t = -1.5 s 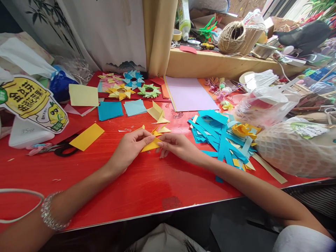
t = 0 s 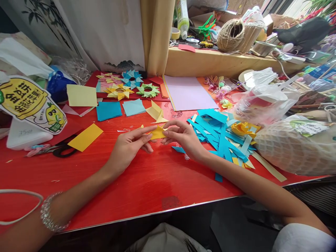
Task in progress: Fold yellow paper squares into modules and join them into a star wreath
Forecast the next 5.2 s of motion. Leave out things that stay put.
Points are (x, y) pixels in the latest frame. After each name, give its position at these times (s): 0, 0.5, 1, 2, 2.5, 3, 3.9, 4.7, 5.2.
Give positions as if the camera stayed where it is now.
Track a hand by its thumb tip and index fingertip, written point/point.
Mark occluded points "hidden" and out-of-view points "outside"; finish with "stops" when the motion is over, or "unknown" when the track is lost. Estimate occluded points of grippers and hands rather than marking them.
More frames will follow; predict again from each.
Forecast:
small folded yellow paper module: (158, 133) (158, 133) (158, 134) (157, 134) (157, 137) (156, 136) (156, 138) (154, 141) (155, 147)
left hand: (152, 134)/(155, 126) (152, 135)/(155, 126) (151, 136)/(157, 133) (152, 138)/(155, 136) (157, 139)/(153, 139) (158, 139)/(155, 135) (159, 142)/(155, 144) (156, 136)/(153, 140) (158, 142)/(149, 151)
right hand: (165, 131)/(165, 130) (166, 132)/(165, 130) (165, 132)/(163, 130) (164, 135)/(160, 135) (162, 138)/(158, 137) (160, 137)/(159, 143) (161, 134)/(161, 139) (155, 145)/(159, 150) (153, 151)/(158, 160)

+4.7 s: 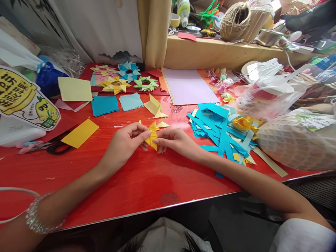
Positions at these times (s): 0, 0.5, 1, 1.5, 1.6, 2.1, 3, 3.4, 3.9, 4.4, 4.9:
small folded yellow paper module: (152, 137) (153, 143) (155, 142) (146, 132) (146, 131) (151, 140) (151, 140) (152, 134) (153, 136) (152, 147) (155, 137)
left hand: (154, 132)/(151, 136) (156, 137)/(147, 147) (160, 148)/(165, 127) (154, 138)/(154, 131) (154, 135)/(153, 133) (152, 132)/(150, 144) (153, 132)/(141, 146) (150, 130)/(142, 146) (155, 135)/(153, 137) (156, 140)/(152, 148) (152, 133)/(150, 141)
right hand: (152, 141)/(157, 146) (151, 147)/(156, 156) (155, 141)/(156, 151) (157, 139)/(154, 137) (156, 140)/(155, 135) (150, 150)/(158, 153) (152, 144)/(155, 154) (156, 136)/(158, 147) (157, 139)/(161, 149) (156, 146)/(160, 153) (159, 138)/(163, 148)

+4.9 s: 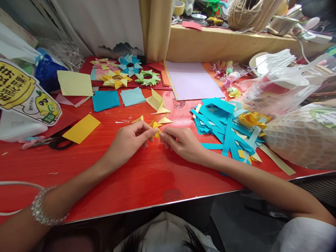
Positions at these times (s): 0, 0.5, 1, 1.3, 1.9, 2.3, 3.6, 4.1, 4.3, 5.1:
small folded yellow paper module: (158, 133) (156, 130) (179, 118) stops
golden yellow paper square: (81, 129) (81, 129) (105, 131) (119, 132) (148, 135) (158, 140) (161, 141) (163, 143) (164, 145) (165, 147)
left hand: (154, 128)/(152, 137) (153, 129)/(151, 137) (94, 119)/(89, 111) (105, 110)/(104, 99) (160, 134)/(159, 125) (160, 135)/(162, 117) (147, 142)/(164, 132) (151, 142)/(160, 137) (153, 143)/(161, 137) (163, 139)/(158, 134)
right hand: (161, 134)/(166, 144) (162, 132)/(165, 141) (178, 107)/(191, 121) (183, 97)/(186, 119) (160, 127)/(150, 126) (160, 138)/(156, 119) (163, 125)/(157, 129) (163, 126)/(158, 130) (163, 126)/(159, 132) (161, 132)/(161, 136)

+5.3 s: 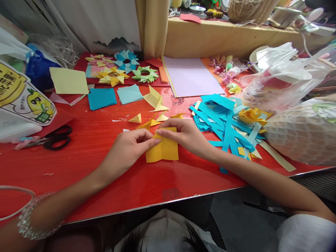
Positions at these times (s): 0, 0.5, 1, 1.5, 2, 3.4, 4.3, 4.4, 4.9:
golden yellow paper square: (162, 146) (165, 149) (163, 148) (161, 146) (157, 139) (154, 143) (149, 146) (152, 145) (157, 129)
left hand: (162, 139)/(157, 145) (164, 141)/(159, 148) (161, 139)/(156, 147) (158, 137)/(149, 147) (152, 128)/(153, 135) (154, 131)/(152, 137) (151, 127)/(149, 133) (147, 122)/(145, 129) (145, 120)/(144, 123)
right hand: (157, 132)/(158, 135) (156, 135)/(159, 139) (157, 135)/(157, 137) (157, 130)/(159, 135) (165, 125)/(155, 120) (157, 138)/(153, 133) (153, 147)/(165, 147) (156, 135)/(169, 140) (162, 121)/(160, 122)

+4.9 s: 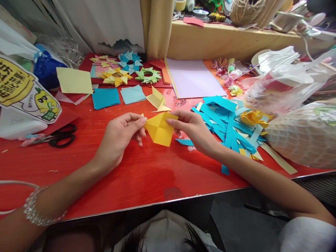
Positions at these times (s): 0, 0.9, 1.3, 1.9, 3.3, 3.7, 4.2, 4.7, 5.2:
golden yellow paper square: (161, 129) (165, 135) (165, 137) (165, 139) (162, 130) (161, 133) (162, 134) (162, 135) (161, 131)
left hand: (149, 120)/(148, 123) (158, 130)/(158, 136) (158, 131)/(158, 136) (159, 132)/(157, 138) (160, 131)/(156, 131) (154, 127)/(152, 123) (151, 126)/(157, 122) (155, 125)/(157, 126) (159, 130)/(153, 122)
right hand: (166, 122)/(164, 123) (171, 117)/(163, 124) (167, 123)/(158, 126) (162, 130)/(161, 136) (161, 132)/(162, 135) (164, 128)/(163, 129) (169, 122)/(164, 123) (162, 130)/(162, 133) (164, 126)/(168, 134)

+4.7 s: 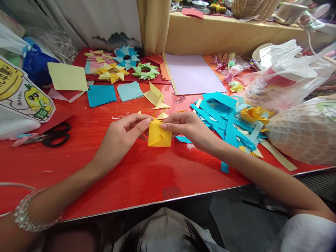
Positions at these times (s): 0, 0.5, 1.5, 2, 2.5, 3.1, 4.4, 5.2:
golden yellow paper square: (160, 133) (159, 128) (155, 127) (153, 127) (154, 131) (153, 131) (154, 129) (154, 125)
left hand: (152, 123)/(155, 123) (156, 128)/(151, 119) (155, 129)/(151, 119) (146, 123)/(149, 124) (147, 124)/(151, 127) (146, 123)/(145, 126) (151, 127)/(156, 117) (153, 123)/(154, 124)
right hand: (160, 128)/(159, 130) (162, 123)/(166, 132) (160, 126)/(156, 127) (167, 124)/(164, 128) (159, 125)/(151, 132) (158, 131)/(149, 132) (160, 128)/(163, 124) (162, 130)/(161, 131)

